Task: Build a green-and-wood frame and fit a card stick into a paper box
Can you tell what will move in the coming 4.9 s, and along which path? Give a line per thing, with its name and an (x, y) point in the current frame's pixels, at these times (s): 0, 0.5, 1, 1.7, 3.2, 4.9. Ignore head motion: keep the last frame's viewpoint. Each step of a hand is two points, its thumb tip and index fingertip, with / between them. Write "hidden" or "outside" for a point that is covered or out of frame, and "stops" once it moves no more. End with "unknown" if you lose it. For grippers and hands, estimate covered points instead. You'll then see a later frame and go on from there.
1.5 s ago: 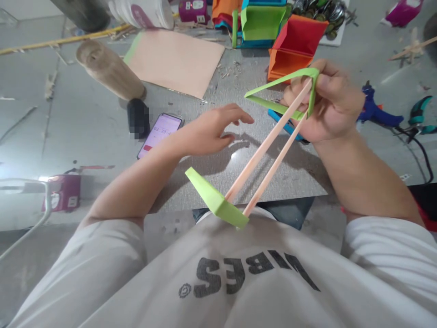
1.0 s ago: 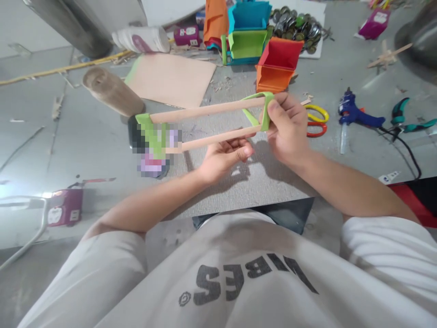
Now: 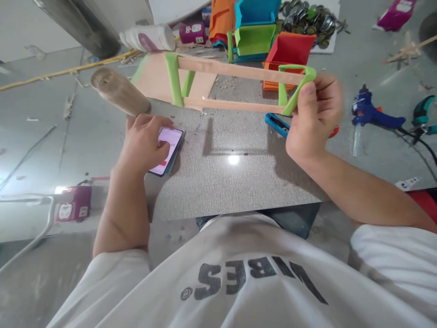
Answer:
green-ended wooden frame: (238, 87) (243, 77) (245, 77) (242, 95) (233, 112) (233, 112)
smartphone: (166, 150) (166, 150) (169, 151) (186, 160) (187, 164) (186, 153)
left hand: (170, 145)/(174, 128) (175, 149)/(157, 118) (181, 153)/(162, 123) (156, 138)/(167, 132) (173, 116)/(172, 145) (169, 120)/(175, 137)
right hand: (303, 85)/(287, 90) (320, 76)/(304, 88) (318, 75)/(304, 86) (284, 102)/(284, 107) (192, 194)/(200, 172) (203, 172)/(201, 169)

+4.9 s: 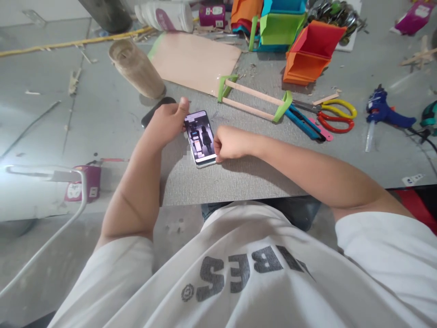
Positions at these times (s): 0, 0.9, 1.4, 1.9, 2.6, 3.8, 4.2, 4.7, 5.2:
smartphone: (201, 138) (201, 140) (200, 137) (197, 131) (198, 132) (196, 142) (198, 145) (178, 125) (175, 128)
left hand: (188, 102)/(190, 122) (180, 130)/(192, 121) (181, 100)/(184, 117) (176, 97)/(183, 103) (183, 100)/(172, 87) (172, 76)/(186, 109) (143, 70)/(180, 103) (140, 76)/(162, 92) (140, 81)/(169, 98)
right hand: (216, 159)/(216, 155) (214, 163)/(207, 138) (212, 164)/(214, 150) (215, 163)/(215, 152) (221, 161)/(216, 152) (219, 164)/(209, 159) (207, 169)/(204, 149) (195, 148)/(189, 134) (187, 150)/(184, 134)

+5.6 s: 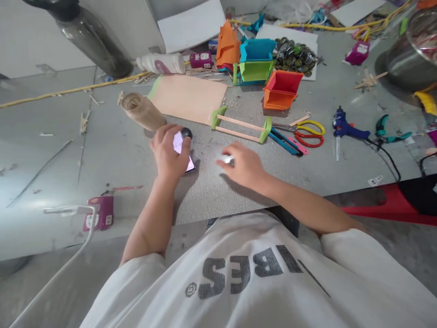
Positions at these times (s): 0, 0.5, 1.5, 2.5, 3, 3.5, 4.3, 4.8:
green-ended wooden frame: (241, 128) (240, 128) (251, 130) (237, 158) (233, 156) (235, 154) (239, 133) (228, 143)
left hand: (189, 138)/(183, 129) (211, 123)/(212, 123) (216, 118)/(213, 137) (263, 163)/(255, 152) (261, 157)/(251, 155) (254, 159)/(251, 163) (264, 164)/(248, 150) (247, 160)/(245, 161)
right hand: (217, 160)/(221, 156) (255, 126)/(265, 140) (289, 118)/(284, 135) (269, 160)/(265, 165) (267, 161)/(261, 162) (262, 164)/(260, 166) (281, 138)/(273, 141) (275, 146)/(266, 149)

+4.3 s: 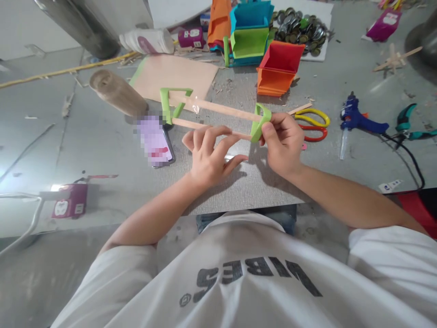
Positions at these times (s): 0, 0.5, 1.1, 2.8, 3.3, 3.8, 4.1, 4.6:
green-ended wooden frame: (214, 117) (206, 131) (225, 106) (219, 139) (219, 139) (219, 139) (219, 139) (223, 137)
left hand: (247, 157)/(232, 140) (232, 152)/(230, 154) (165, 154)/(184, 146) unknown
right hand: (264, 123)/(259, 129) (254, 132)/(249, 138) (267, 126)/(264, 130) (270, 111)/(263, 114) (268, 116)/(259, 119) (285, 100)/(292, 78) (283, 88)/(288, 67) (289, 79)/(295, 51)

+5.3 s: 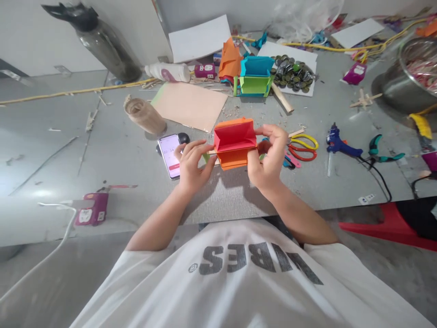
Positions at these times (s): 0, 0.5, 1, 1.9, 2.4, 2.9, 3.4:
orange and red paper box: (235, 143) (229, 148) (236, 150) (235, 152) (235, 157) (242, 120) (240, 120)
left hand: (212, 155)/(213, 150) (206, 150)/(206, 150) (213, 152)/(212, 153) (210, 151)/(212, 154) (208, 155)/(210, 159) (219, 126)/(219, 127) (211, 119)/(211, 118)
right hand: (251, 148)/(260, 123) (255, 154)/(246, 133) (252, 145)/(250, 147) (252, 150)/(249, 153) (257, 159)/(252, 153) (252, 118)/(257, 113) (256, 132)/(253, 125)

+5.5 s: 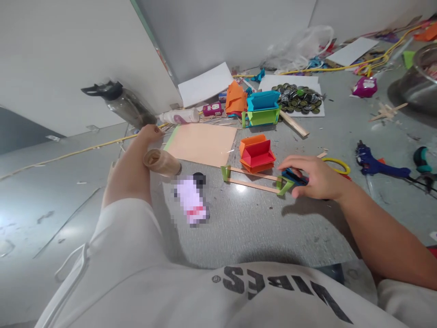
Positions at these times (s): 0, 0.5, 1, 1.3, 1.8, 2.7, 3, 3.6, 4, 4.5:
green-ended wooden frame: (254, 179) (251, 180) (243, 195) (242, 195) (244, 196) (250, 199) (252, 200) (250, 203) stops
thin wooden stick: hidden hidden (223, 170) (250, 188) (250, 186) (250, 186) (255, 183) (255, 196) (257, 196) (254, 208)
right hand: (288, 197)/(275, 175) (276, 184)/(276, 186) (266, 195)/(262, 190) (265, 192)/(264, 186) (270, 183)/(271, 182) (277, 176)/(275, 174) (285, 169)/(284, 168) (284, 181)/(281, 175) (289, 185)/(285, 178) (288, 201)/(290, 195)

